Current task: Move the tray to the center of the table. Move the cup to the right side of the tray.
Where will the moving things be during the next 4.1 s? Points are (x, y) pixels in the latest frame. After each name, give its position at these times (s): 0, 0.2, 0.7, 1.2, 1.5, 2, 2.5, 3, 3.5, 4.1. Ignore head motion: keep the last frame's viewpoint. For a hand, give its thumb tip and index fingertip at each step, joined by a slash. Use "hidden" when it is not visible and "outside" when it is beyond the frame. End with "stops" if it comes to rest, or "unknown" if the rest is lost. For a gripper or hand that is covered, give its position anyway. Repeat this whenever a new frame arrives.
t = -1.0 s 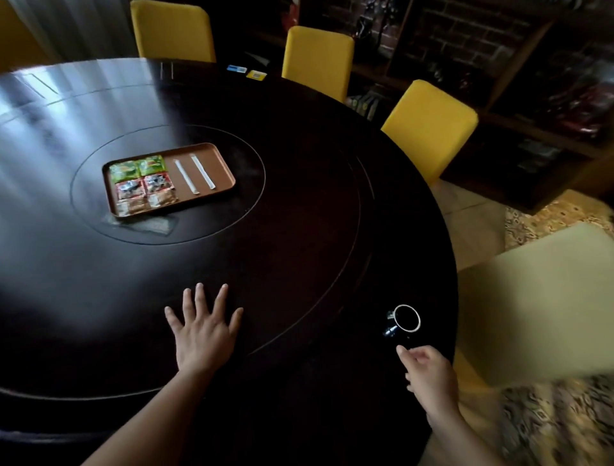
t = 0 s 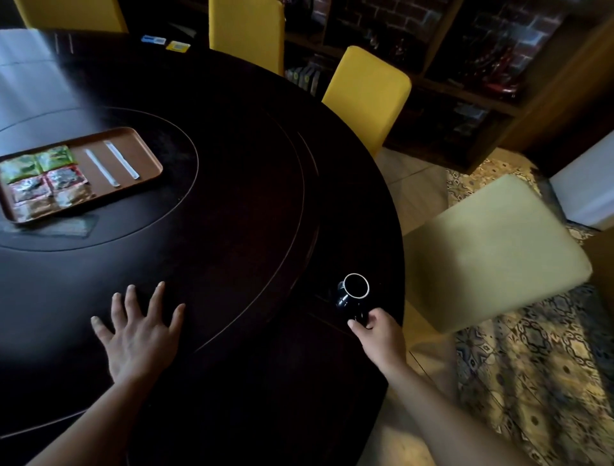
black cup with white interior: (353, 292) (354, 292) (335, 286) (350, 287) (350, 289) (353, 286) (301, 222) (207, 165) (177, 141) (170, 137)
left hand: (180, 306)/(157, 284) (181, 307)/(158, 285) (178, 306)/(156, 284) (179, 306)/(157, 283) (179, 306)/(157, 283) (180, 306)/(158, 284) (166, 292)/(158, 281) (124, 237)/(105, 221) stops
right hand: (352, 321)/(364, 325) (359, 316)/(368, 321) (352, 313)/(346, 310) (352, 322)/(345, 318) (362, 321)/(353, 321) (354, 311)/(361, 321) (305, 244)/(312, 246) (216, 178)/(221, 182) (181, 149)/(191, 157) (173, 148)/(184, 153)

